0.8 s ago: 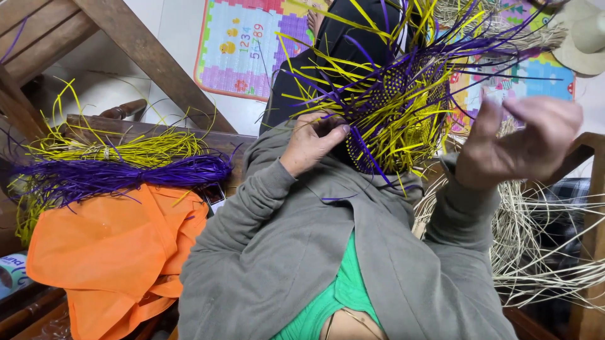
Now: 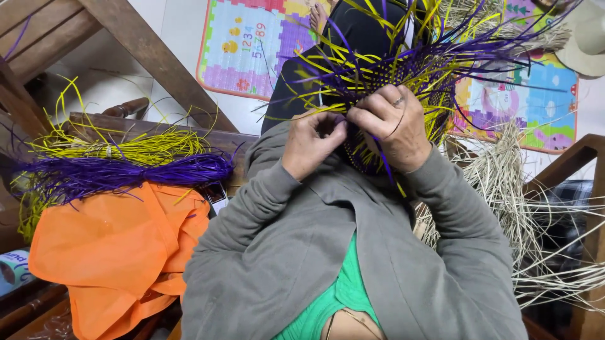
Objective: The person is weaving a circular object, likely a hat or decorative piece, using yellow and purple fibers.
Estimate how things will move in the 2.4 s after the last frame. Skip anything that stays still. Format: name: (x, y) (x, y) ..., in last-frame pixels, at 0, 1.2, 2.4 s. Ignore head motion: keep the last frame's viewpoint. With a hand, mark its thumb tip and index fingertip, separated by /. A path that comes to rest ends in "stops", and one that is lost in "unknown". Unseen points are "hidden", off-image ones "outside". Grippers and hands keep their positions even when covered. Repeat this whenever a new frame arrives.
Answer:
left hand: (344, 126)/(343, 126) (341, 121)/(346, 120) (344, 121)/(345, 113)

